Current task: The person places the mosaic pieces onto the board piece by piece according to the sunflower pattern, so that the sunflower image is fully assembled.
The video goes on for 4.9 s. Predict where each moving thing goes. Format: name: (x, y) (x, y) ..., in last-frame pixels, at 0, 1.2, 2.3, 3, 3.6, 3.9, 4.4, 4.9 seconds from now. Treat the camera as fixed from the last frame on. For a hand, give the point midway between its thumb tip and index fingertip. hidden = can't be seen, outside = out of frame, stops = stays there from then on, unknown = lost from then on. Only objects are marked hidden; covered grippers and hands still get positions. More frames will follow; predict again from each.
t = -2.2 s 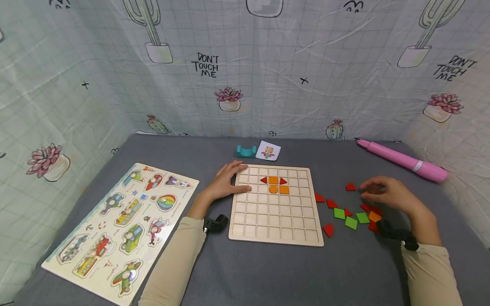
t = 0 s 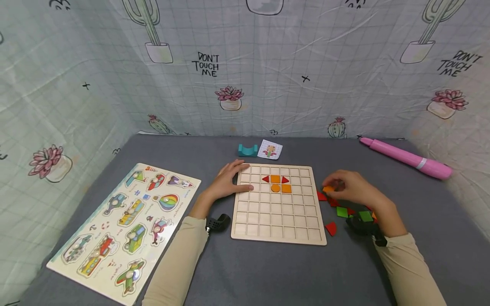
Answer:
orange square tile: (328, 189) (276, 188) (265, 188) stops
right hand: (325, 192) (274, 192) (262, 190) (284, 194) (317, 193) (337, 196) (362, 206) (375, 215)

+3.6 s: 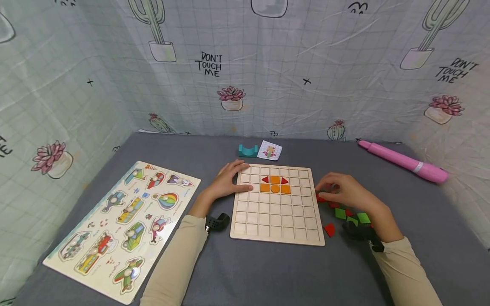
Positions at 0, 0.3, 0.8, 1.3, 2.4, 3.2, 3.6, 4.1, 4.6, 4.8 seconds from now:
orange square tile: (375, 217) (375, 217) (375, 217) (376, 217) (361, 209) (353, 205) (347, 201) (326, 198) (302, 197) (295, 198)
right hand: (317, 194) (336, 197) (361, 207) (373, 217) (360, 210) (353, 207) (346, 205) (325, 200) (300, 199) (292, 200)

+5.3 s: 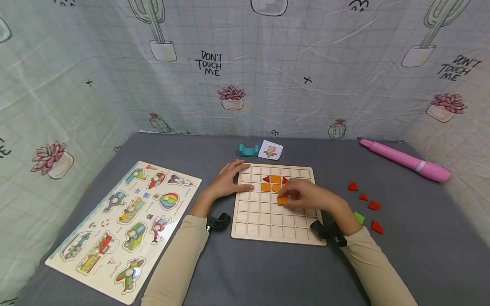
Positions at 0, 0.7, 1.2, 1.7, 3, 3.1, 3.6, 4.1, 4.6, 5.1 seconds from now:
small red triangle tile: (364, 197) (364, 197) (364, 197) (364, 197) hidden hidden (364, 196) (362, 195) (356, 192) (338, 193)
right hand: (281, 203) (274, 200) (275, 200) (293, 194) (357, 193) (359, 194) (361, 197) (361, 198) (353, 195) (335, 197)

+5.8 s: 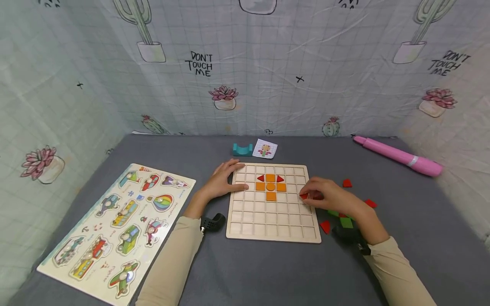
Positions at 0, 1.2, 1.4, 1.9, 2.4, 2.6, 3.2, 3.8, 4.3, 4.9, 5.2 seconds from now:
small red triangle tile: (304, 196) (280, 195) stops
small red triangle tile: (342, 214) (342, 214) (342, 214) (342, 214) (342, 214) (342, 214) (342, 214) (337, 207) (337, 207) (327, 204) (317, 203)
right hand: (301, 201) (277, 200) (277, 200) (279, 199) (301, 200) (313, 200) (336, 211) (335, 209) (336, 208) (326, 206) (316, 207)

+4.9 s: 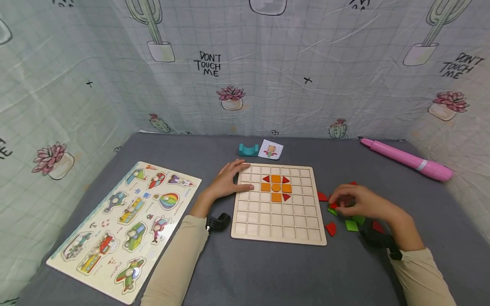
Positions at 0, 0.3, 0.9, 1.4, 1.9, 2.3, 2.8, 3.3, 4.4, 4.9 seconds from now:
small red triangle tile: (334, 207) (323, 205) (297, 202) (279, 199) (267, 196) stops
right hand: (332, 209) (322, 209) (297, 206) (278, 202) (265, 200) (265, 199) (264, 199) (271, 201) (324, 209) (333, 213)

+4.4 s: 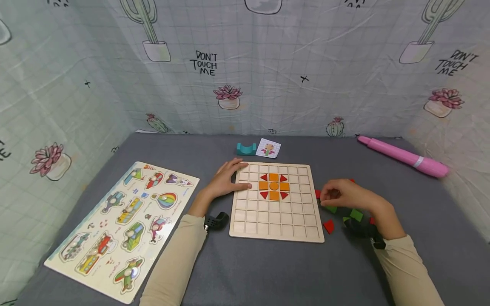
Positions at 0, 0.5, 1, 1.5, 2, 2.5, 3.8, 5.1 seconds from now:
green square tile: (332, 208) (331, 207) (329, 204) (332, 202) (325, 202) (307, 207) (276, 206) (275, 206)
right hand: (321, 206) (330, 211) (327, 207) (330, 206) (322, 207) (305, 212) (274, 211) (310, 199)

